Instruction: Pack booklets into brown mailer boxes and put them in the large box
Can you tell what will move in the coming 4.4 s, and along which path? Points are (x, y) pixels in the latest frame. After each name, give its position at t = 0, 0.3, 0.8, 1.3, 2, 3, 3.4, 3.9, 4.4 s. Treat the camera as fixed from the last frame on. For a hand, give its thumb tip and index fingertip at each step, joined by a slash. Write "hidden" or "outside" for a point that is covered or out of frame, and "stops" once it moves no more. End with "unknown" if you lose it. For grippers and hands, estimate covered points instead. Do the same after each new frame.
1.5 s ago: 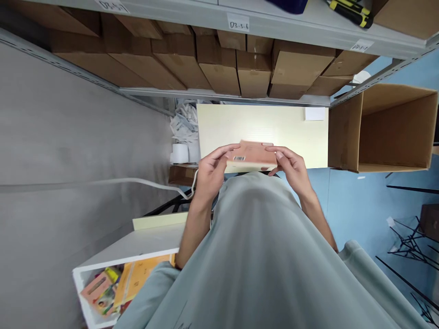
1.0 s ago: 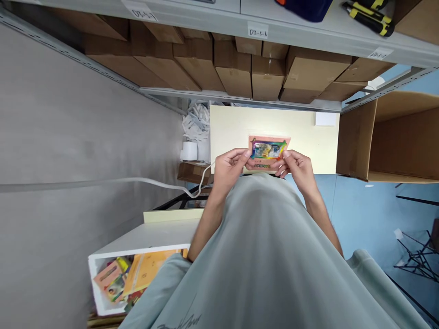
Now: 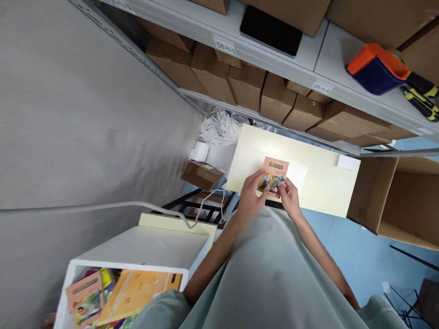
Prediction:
pink illustrated booklet: (274, 177) (252, 157) (250, 140) (249, 139) (249, 139) (249, 139) (249, 139) (249, 139) (254, 139)
translucent white wrapping sheet: (288, 184) (288, 184) (288, 184) (288, 184) (262, 177) (296, 185) (294, 183) stops
left hand: (268, 186)/(267, 174) (243, 163)/(245, 160) (238, 147)/(240, 142) unknown
right hand: (277, 180)/(275, 184) (255, 157)/(256, 159) (251, 146)/(253, 144) (263, 155)/(262, 154) (300, 184)/(300, 183) (337, 197)/(337, 197) (289, 179)/(288, 177) (253, 148)/(253, 156) (256, 151)/(255, 156)

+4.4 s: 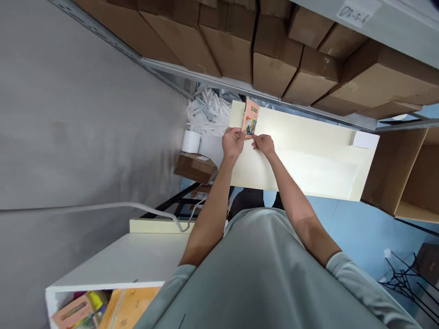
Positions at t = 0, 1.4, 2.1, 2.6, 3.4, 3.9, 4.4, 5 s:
pink illustrated booklet: (250, 119) (337, 176) (341, 177) (334, 177) (325, 174) (327, 175) (332, 177) (332, 177)
translucent white wrapping sheet: (305, 170) (305, 170) (313, 171) (311, 172) (304, 170) (316, 177) (387, 220) (387, 220)
left hand: (243, 132)/(244, 134) (329, 184)/(327, 186) (331, 184)/(332, 177) (331, 175)/(330, 176) (313, 172)/(314, 173) (318, 176)/(316, 175) (378, 131)/(396, 121) outside
right hand: (255, 135)/(254, 142) (346, 186)/(343, 187) (353, 183)/(353, 185) (339, 181)/(333, 179) (331, 183)/(327, 178) (325, 189)/(326, 184) (412, 133)/(403, 123) outside

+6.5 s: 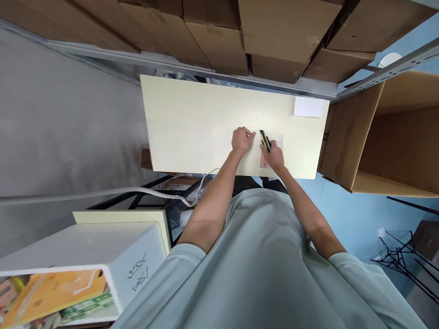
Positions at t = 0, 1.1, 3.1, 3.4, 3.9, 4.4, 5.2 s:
translucent white wrapping sheet: (240, 149) (241, 150) (276, 166) stops
yellow and black utility knife: (265, 141) (263, 149) (292, 144) outside outside outside hidden
left hand: (253, 132)/(251, 136) (255, 131)/(252, 135) (280, 124)/(285, 128) outside outside (358, 4)/outside (254, 162)/(256, 153)
right hand: (262, 144)/(266, 145) (260, 154)/(265, 152) (292, 141)/(288, 139) outside outside outside (298, 155)/(302, 154)

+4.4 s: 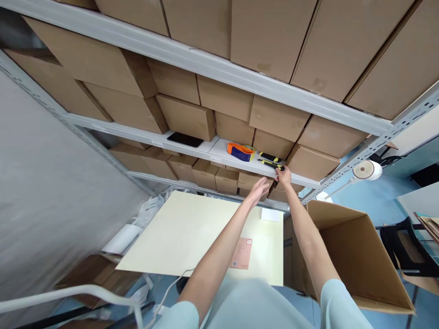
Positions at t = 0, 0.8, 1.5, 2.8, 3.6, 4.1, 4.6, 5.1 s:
pink illustrated booklet: (241, 253) (241, 253) (241, 253) (254, 252) (229, 239) (190, 230) (164, 240) (156, 234)
translucent white wrapping sheet: (248, 254) (248, 254) (263, 252) (253, 252) (226, 239) (182, 229) (155, 238) (147, 233)
left hand: (270, 185)/(267, 176) (231, 262)/(234, 254) (248, 271)/(251, 260) (245, 258)/(246, 256) (223, 237)/(223, 238) (190, 230)/(196, 231) (165, 234)/(171, 233) (138, 238)/(151, 240)
right hand: (276, 167)/(281, 164) (270, 255)/(274, 256) (274, 254)/(274, 257) (256, 253)/(259, 256) (234, 238)/(239, 234) (189, 231)/(198, 230) (165, 238)/(174, 239) (156, 230)/(165, 233)

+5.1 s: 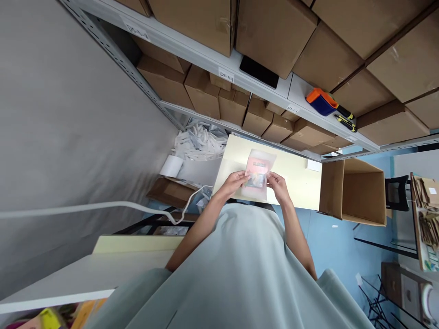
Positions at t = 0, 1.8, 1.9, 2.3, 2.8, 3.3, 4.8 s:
pink illustrated booklet: (257, 175) (238, 152) stops
translucent white wrapping sheet: (257, 175) (238, 152) (238, 151) (233, 150) stops
left hand: (252, 177)/(252, 178) (234, 149)/(229, 148) (234, 148)/(229, 147) (244, 158)/(242, 156) (248, 174)/(246, 169) (235, 254)/(228, 246) outside

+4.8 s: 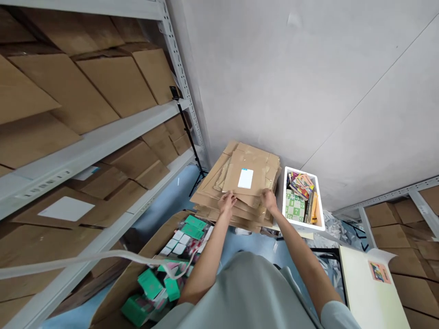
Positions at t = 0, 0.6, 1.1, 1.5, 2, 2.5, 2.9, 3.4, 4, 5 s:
brown mailer box with white label: (247, 175) (253, 184) (353, 229) (435, 319) outside outside outside outside outside outside
left hand: (234, 189)/(230, 194) (241, 193)/(241, 195) (335, 223)/(330, 220) (405, 283)/(390, 276) (435, 323)/(428, 317) (425, 321)/(416, 309) (429, 315)/(412, 312) (413, 318)/(403, 316) (424, 321)/(411, 318) outside
right hand: (261, 195)/(262, 194) (268, 206)/(270, 206) (385, 283)/(387, 284) outside outside outside outside outside outside outside

